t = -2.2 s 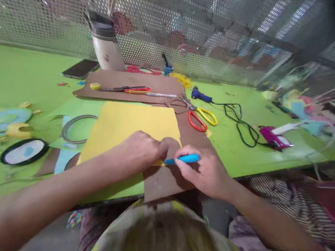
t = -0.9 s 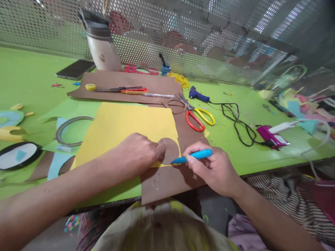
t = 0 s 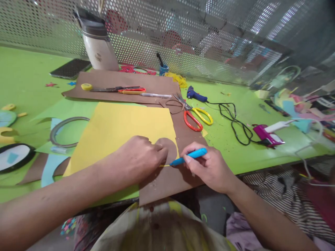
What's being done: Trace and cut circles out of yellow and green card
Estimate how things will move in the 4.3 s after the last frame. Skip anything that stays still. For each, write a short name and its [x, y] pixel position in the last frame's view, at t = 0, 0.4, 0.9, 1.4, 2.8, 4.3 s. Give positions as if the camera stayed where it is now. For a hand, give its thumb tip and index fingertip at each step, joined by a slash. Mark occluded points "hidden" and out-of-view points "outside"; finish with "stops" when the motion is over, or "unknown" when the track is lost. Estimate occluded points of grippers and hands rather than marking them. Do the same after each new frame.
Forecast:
blue pen: [188, 157] [187, 157] [190, 154] [192, 147] [193, 156] [184, 158]
left hand: [156, 158]/[154, 161] [161, 162]/[160, 163] [159, 163]/[158, 164] [158, 164]/[159, 161] [158, 164]/[161, 162] [159, 163]/[161, 163]
right hand: [185, 159]/[183, 161] [182, 159]/[182, 162] [187, 156]/[185, 159] [188, 148]/[188, 152] [187, 156]/[186, 158] [180, 158]/[179, 161]

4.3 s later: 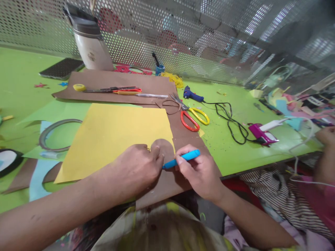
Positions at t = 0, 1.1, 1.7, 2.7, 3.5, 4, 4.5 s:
blue pen: [182, 160] [190, 155] [191, 152] [190, 140] [190, 133] [193, 142] [191, 134]
right hand: [177, 160]/[176, 163] [187, 154]/[186, 158] [187, 151]/[186, 155] [186, 140]/[186, 144] [183, 134]/[183, 138] [186, 145]/[186, 149] [184, 135]/[184, 140]

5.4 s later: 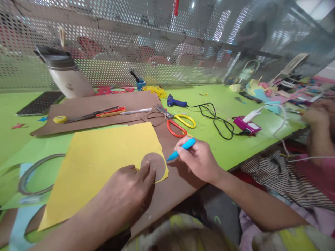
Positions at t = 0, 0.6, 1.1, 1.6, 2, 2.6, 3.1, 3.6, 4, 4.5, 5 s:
blue pen: [181, 150] [163, 128] stops
brown card circle template: [153, 167] [151, 170] [150, 169] [149, 161] [149, 164] [159, 126] [153, 116] [119, 132] [117, 136] [107, 140] [71, 139]
left hand: [143, 183]/[150, 182] [133, 154]/[136, 157] [153, 184]/[146, 166] [136, 166]/[142, 158] [130, 155]/[138, 148] [126, 152]/[133, 146] [127, 157]/[132, 161] [132, 168]/[133, 173] [134, 167]/[133, 173] [136, 172]/[134, 174] [137, 172]/[134, 171]
right hand: [177, 148]/[177, 154] [158, 137]/[153, 129] [159, 144]/[159, 144] [153, 151]/[149, 149] [152, 177]/[140, 150] [163, 124]/[163, 112] [155, 107]/[155, 104] [122, 127]/[120, 119] [121, 129]/[113, 118] [102, 129]/[101, 121] [62, 124]/[66, 117]

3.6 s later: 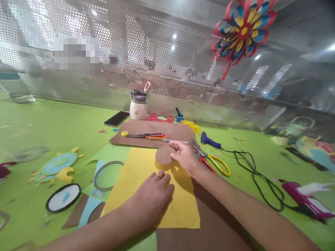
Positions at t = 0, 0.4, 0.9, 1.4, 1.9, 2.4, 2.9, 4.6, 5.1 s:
brown card circle template: [165, 155] [163, 158] [157, 160] [137, 151] [120, 150] [116, 156] stops
left hand: [170, 195]/[168, 200] [172, 194]/[169, 200] [172, 200]/[168, 201] [172, 200]/[168, 197] [171, 205]/[168, 201] [172, 203]/[168, 200] [172, 197]/[169, 198] unknown
right hand: [167, 151]/[167, 144] [167, 153]/[163, 141] [156, 150]/[156, 143] [137, 139]/[139, 134] [119, 144]/[121, 139] [119, 144]/[120, 138] [181, 162]/[177, 161] unknown

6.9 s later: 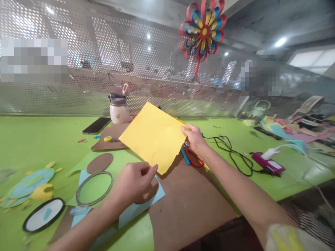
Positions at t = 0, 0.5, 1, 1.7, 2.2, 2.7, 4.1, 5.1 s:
yellow card sheet: [154, 137] [151, 136] [146, 147] [146, 145] [145, 146] [142, 139] [142, 141] [143, 144]
scissors with red and yellow handles: [192, 153] [192, 153] [191, 153] [191, 149] [194, 151] [199, 142] [176, 166] [178, 168]
left hand: [157, 166]/[146, 181] [149, 151]/[154, 146] [138, 148]/[144, 143] [137, 148]/[140, 141] [136, 148]/[141, 141] [127, 143]/[134, 134] [125, 146]/[126, 134] [127, 147]/[131, 134]
right hand: [179, 127]/[178, 124] [180, 128]/[178, 127] [182, 143]/[181, 141] [193, 153]/[191, 147] [194, 152]/[193, 148] [194, 146]/[190, 139] [180, 175]/[164, 166] [179, 165]/[165, 168]

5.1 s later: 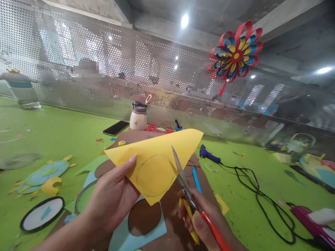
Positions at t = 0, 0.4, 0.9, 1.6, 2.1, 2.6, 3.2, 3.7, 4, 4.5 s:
yellow card sheet: [156, 160] [155, 161] [154, 164] [159, 164] [159, 164] [159, 164] [160, 165] stops
left hand: [139, 159]/[146, 146] [140, 158]/[146, 147] [156, 169]/[157, 157] [159, 174]/[160, 159] [159, 172]/[160, 158] [159, 173]/[161, 157] [160, 174]/[162, 158] [159, 176]/[161, 160] stops
right hand: [191, 195]/[173, 193] [191, 213]/[178, 201] [188, 212]/[179, 203] [190, 213]/[179, 206] [191, 214]/[179, 206] [191, 215]/[179, 208] [191, 215]/[179, 206] [190, 214]/[179, 208] stops

